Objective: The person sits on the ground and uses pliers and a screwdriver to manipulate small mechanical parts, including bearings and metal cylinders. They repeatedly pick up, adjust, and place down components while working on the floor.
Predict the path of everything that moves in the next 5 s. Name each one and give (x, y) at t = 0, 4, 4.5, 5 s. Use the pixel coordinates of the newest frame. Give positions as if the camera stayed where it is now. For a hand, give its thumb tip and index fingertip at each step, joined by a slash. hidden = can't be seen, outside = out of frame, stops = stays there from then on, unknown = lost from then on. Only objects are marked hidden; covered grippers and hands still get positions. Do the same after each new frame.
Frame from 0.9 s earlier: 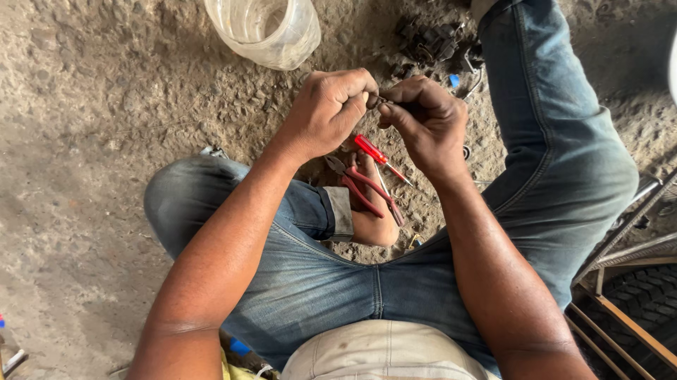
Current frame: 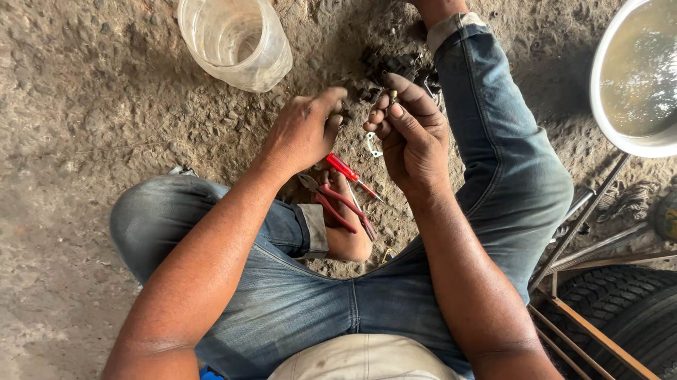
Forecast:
small dark metal cylinder part: (341, 110) (278, 61) hidden hidden
left hand: (339, 113)/(345, 90) (297, 65)/(297, 64) (289, 65)/(290, 69) unknown
right hand: (396, 106)/(392, 80) outside outside (605, 336)/(599, 332)

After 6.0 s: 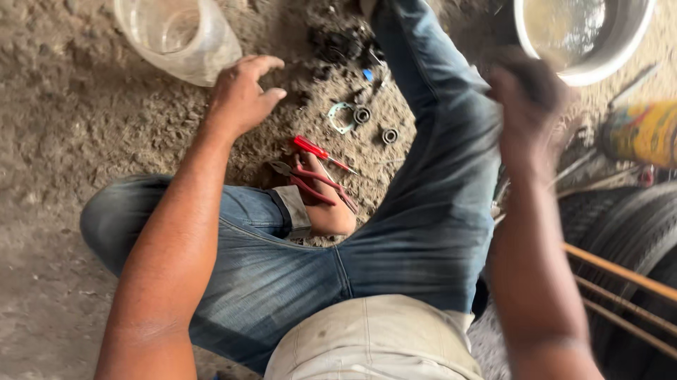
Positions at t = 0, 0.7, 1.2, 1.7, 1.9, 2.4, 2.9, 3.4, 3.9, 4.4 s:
left hand: (284, 92)/(277, 73) (289, 100)/(280, 87) (293, 97)/(284, 83) (290, 98)/(282, 83) (291, 99)/(281, 85) (292, 100)/(283, 86) (291, 101)/(282, 86) (290, 103)/(282, 89) (284, 99)/(275, 85) (281, 100)/(271, 93)
right hand: (495, 82)/(489, 74) (374, 96)/(366, 83) (366, 96)/(366, 92) (367, 89)/(365, 84) (369, 85)/(368, 72) (368, 86)/(361, 74) (365, 88)/(356, 66) (359, 83)/(350, 66) (354, 79)/(346, 73) (311, 76)/(313, 70)

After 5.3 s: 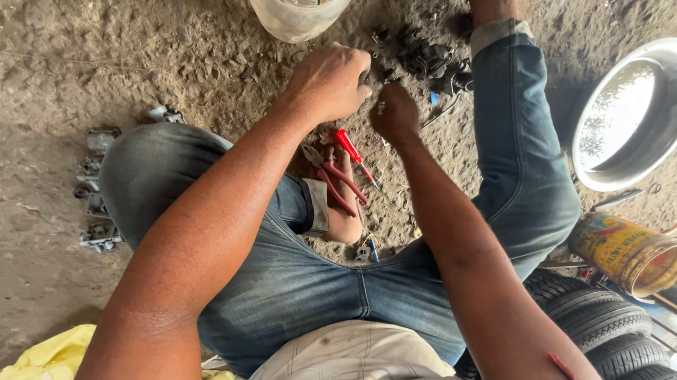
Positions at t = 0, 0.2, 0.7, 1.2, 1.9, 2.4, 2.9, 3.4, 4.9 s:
small dark metal cylinder part: hidden hidden (366, 79) (363, 78) (383, 80) (386, 95) (390, 89) (409, 61) (363, 29)
small steel pin: hidden hidden hidden hidden (407, 91) (395, 99) (397, 90) (448, 101) (380, 117)
left hand: (367, 89)/(358, 76) (367, 88)/(359, 73) (370, 91)/(362, 75) (366, 91)/(361, 75) (382, 92)/(401, 69) (393, 109)/(391, 93) (396, 64)/(379, 92) (406, 22)/(399, 62) (390, 27)/(374, 40)
right hand: (378, 104)/(381, 100) (396, 95)/(402, 92) (378, 88)/(383, 55) (404, 83)/(418, 59) (421, 95)/(414, 93) (402, 103)/(392, 115) (391, 98)/(398, 109) (444, 109)/(436, 122) (378, 123)/(381, 113)

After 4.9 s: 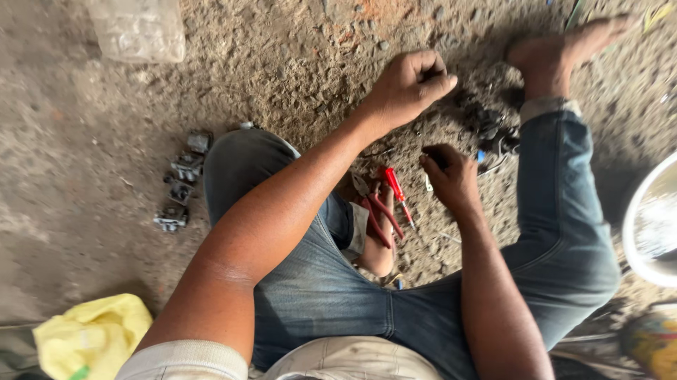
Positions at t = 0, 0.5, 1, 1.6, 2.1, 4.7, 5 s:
red-handled pliers: (376, 208) (376, 208) (376, 208) (376, 208) (376, 208) (373, 231) (389, 198)
small dark metal cylinder part: (432, 74) (86, 26) hidden hidden hidden hidden (397, 61)
small steel pin: (424, 154) (402, 167) hidden hidden hidden hidden hidden
left hand: (456, 76)/(438, 85) (64, 14)/(62, 9) (78, 85)/(57, 81) (91, 69)/(65, 62) (74, 52)/(58, 41) (391, 78)/(385, 74) (408, 78)/(405, 57)
right hand: (422, 158)/(426, 151) (402, 166)/(405, 159) outside outside outside (381, 246)/(390, 231) (393, 206)/(407, 204)

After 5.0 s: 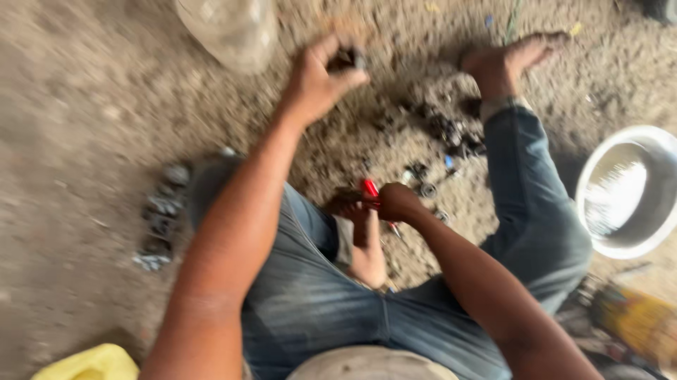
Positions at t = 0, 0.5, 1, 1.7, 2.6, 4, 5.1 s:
red-handled pliers: (365, 201) (401, 150) (393, 146) (388, 149) (386, 152) (483, 97) (431, 113)
small dark metal cylinder part: (347, 59) (379, 97) (393, 102) (381, 103) (375, 104) hidden (110, 130)
left hand: (361, 74)/(354, 54) (389, 107)/(386, 90) (400, 109)/(395, 91) (386, 93)/(377, 100) (380, 80)/(389, 89) (374, 155)/(381, 151) (129, 138)/(127, 120)
right hand: (370, 208)/(384, 204) (386, 174)/(377, 169) (375, 170)/(371, 183) (368, 173)/(370, 179) (371, 174)/(376, 171) (467, 90)/(458, 115) (406, 129)/(409, 138)

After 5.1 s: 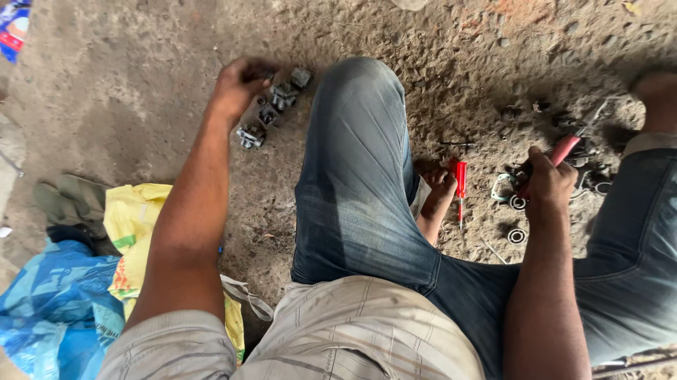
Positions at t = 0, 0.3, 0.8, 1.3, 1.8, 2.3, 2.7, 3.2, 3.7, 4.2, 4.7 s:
red-handled pliers: (568, 144) (572, 147) (534, 164) (459, 113) (460, 109) (468, 152) stops
small dark metal cylinder part: (257, 72) (261, 84) (332, 72) (557, 103) (544, 131) (533, 153) (439, 120) (453, 137) (466, 152) (470, 132) (483, 134)
left hand: (268, 83)/(273, 66) (265, 92)/(268, 78) (343, 75)/(346, 65) (557, 106)/(575, 97) (526, 80)/(528, 72) (528, 159)/(542, 153) (446, 130)/(446, 121) (441, 154)/(447, 146) (471, 164)/(471, 152) (476, 144)/(475, 134) (488, 144)/(483, 131)
right hand: (534, 152)/(533, 162) (538, 150)/(535, 161) (519, 180)/(511, 188) (501, 181)/(494, 185) (501, 162)/(497, 152) (553, 126)/(516, 125) (539, 129)/(540, 124) (496, 153)/(490, 152) (494, 181)/(494, 180) (516, 167)/(530, 164) (522, 141)/(531, 135)

